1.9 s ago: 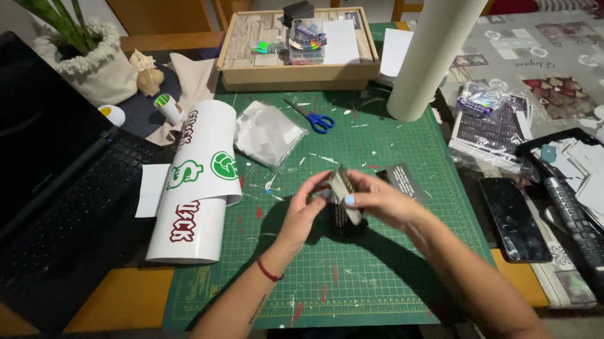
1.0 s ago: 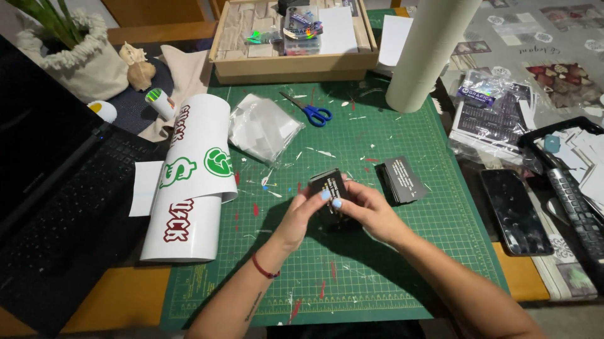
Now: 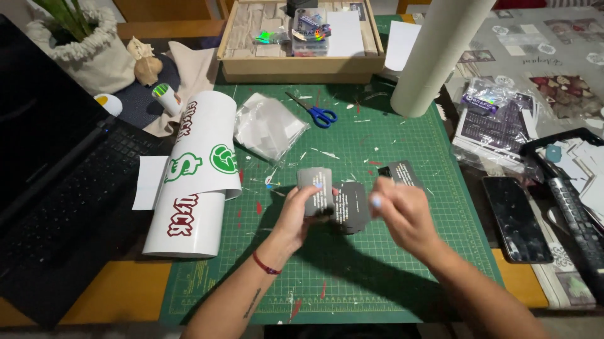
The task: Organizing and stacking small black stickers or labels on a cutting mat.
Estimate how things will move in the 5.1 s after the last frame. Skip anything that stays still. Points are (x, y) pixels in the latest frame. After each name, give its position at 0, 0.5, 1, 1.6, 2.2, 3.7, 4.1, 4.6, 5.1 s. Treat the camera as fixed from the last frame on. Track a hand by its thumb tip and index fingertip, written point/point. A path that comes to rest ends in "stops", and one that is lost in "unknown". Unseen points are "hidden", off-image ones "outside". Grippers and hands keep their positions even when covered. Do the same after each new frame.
stack of black printed cards: (315, 192) (323, 196) (325, 199) (316, 190) (326, 198) (322, 195) (322, 197) (309, 186) (321, 193)
black printed card: hidden hidden hidden hidden hidden hidden (338, 199) (350, 201) (352, 203)
left hand: (320, 186)/(323, 182) (335, 193)/(332, 192) (343, 197)/(337, 193) (318, 178)/(323, 184) (342, 198)/(337, 197) (325, 187)/(321, 187) (339, 193)/(333, 189) (310, 176)/(313, 180) (329, 189)/(325, 187)
right hand: (373, 201)/(369, 217) (364, 171)/(361, 180) (349, 183)/(349, 187) (349, 188)/(350, 182) (346, 185)/(348, 182) (354, 175)/(348, 175) (346, 185)/(350, 187) (354, 185)/(348, 177) (355, 175)/(349, 175)

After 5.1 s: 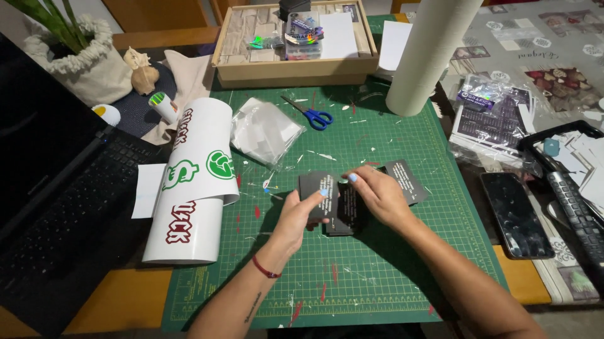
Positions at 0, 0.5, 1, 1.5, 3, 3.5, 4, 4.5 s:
left hand: (325, 191)/(321, 189) (335, 195)/(329, 192) (315, 181)/(317, 186) (315, 184)/(319, 187) (325, 189)/(315, 184) (326, 186)/(316, 183) (331, 186)/(319, 183) (328, 195)/(325, 187)
right hand: (350, 176)/(345, 176) (347, 185)/(344, 181) (346, 193)/(339, 182) (345, 195)/(344, 183) (343, 235)/(331, 190) (344, 234)/(335, 186) (338, 227)/(342, 177) (351, 182)/(349, 170)

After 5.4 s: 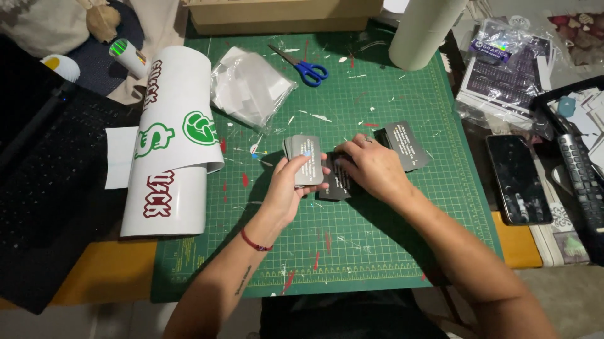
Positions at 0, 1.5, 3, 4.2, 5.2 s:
right hand: (339, 164)/(339, 150) (340, 166)/(340, 152) (336, 171)/(340, 148) (337, 180)/(332, 152) (345, 160)/(335, 146)

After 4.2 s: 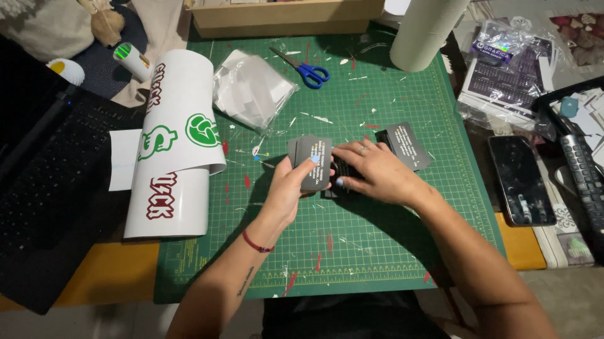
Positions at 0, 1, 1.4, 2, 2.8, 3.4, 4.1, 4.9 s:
black printed card: hidden hidden hidden (339, 161) (344, 175) hidden hidden hidden
left hand: (318, 158)/(318, 154) (306, 149)/(308, 151) (311, 157)/(315, 155) (327, 164)/(322, 157) (317, 159)/(318, 153) (332, 169)/(327, 157) (305, 160)/(311, 153) (332, 170)/(327, 159)
right hand: (339, 182)/(334, 153) (347, 161)/(337, 148) (345, 164)/(345, 149) (342, 153)/(340, 148) (344, 155)/(345, 146) (339, 161)/(347, 163) (344, 165)/(344, 153) (337, 165)/(341, 163)

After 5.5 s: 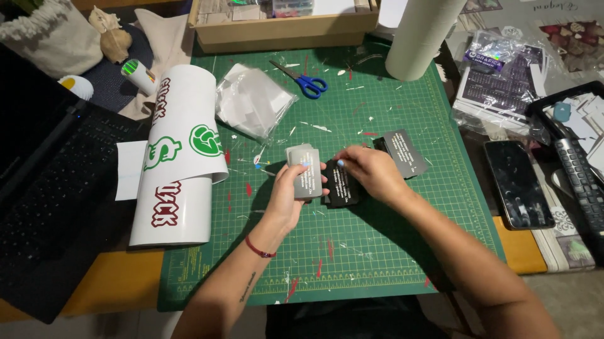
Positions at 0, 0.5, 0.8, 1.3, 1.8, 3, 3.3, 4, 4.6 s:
stack of black printed cards: (305, 171) (312, 175) (316, 179) (303, 172) (306, 174) (310, 174) (310, 173) (315, 179) (305, 173)
black printed card: hidden hidden (327, 184) (341, 174) (339, 184) hidden hidden hidden hidden
left hand: (308, 163)/(314, 162) (322, 169)/(320, 161) (333, 176)/(326, 165) (315, 163)/(314, 162) (309, 164)/(316, 164) (316, 165)/(318, 162) (319, 165)/(320, 161) (328, 174)/(324, 162) (320, 165)/(316, 162)
right hand: (338, 164)/(337, 158) (334, 166)/(336, 157) (334, 172)/(338, 170) (342, 162)/(334, 151) (338, 175)/(339, 161) (337, 210)/(326, 170) (329, 211)/(325, 167) (331, 178)/(333, 164) (352, 150)/(344, 138)

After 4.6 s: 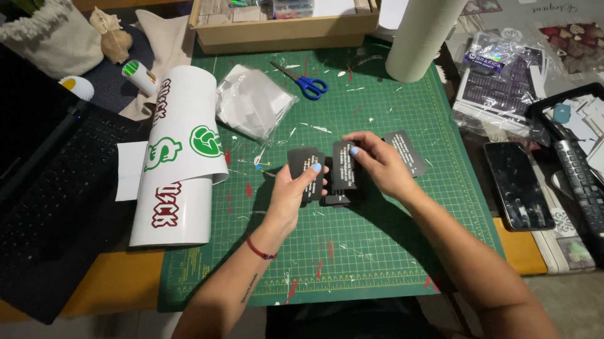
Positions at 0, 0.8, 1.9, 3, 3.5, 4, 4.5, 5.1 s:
stack of black printed cards: (306, 173) (309, 177) (310, 173) (314, 177) (304, 174) (304, 176) (314, 182) (316, 180)
black printed card: (344, 165) (342, 180) hidden hidden hidden hidden hidden hidden
black printed card: hidden hidden hidden (328, 179) (337, 170) (338, 181) hidden hidden
left hand: (321, 166)/(317, 163) (316, 167)/(321, 164) (319, 173)/(319, 163) (329, 173)/(324, 164) (321, 165)/(317, 164) (308, 164)/(313, 162) (327, 173)/(323, 168) (328, 171)/(326, 165)
right hand: (353, 151)/(344, 139) (340, 165)/(343, 155) (344, 162)/(341, 142) (348, 151)/(336, 157) (343, 158)/(341, 149) (339, 168)/(342, 157) (327, 187)/(329, 154) (334, 173)/(337, 153)

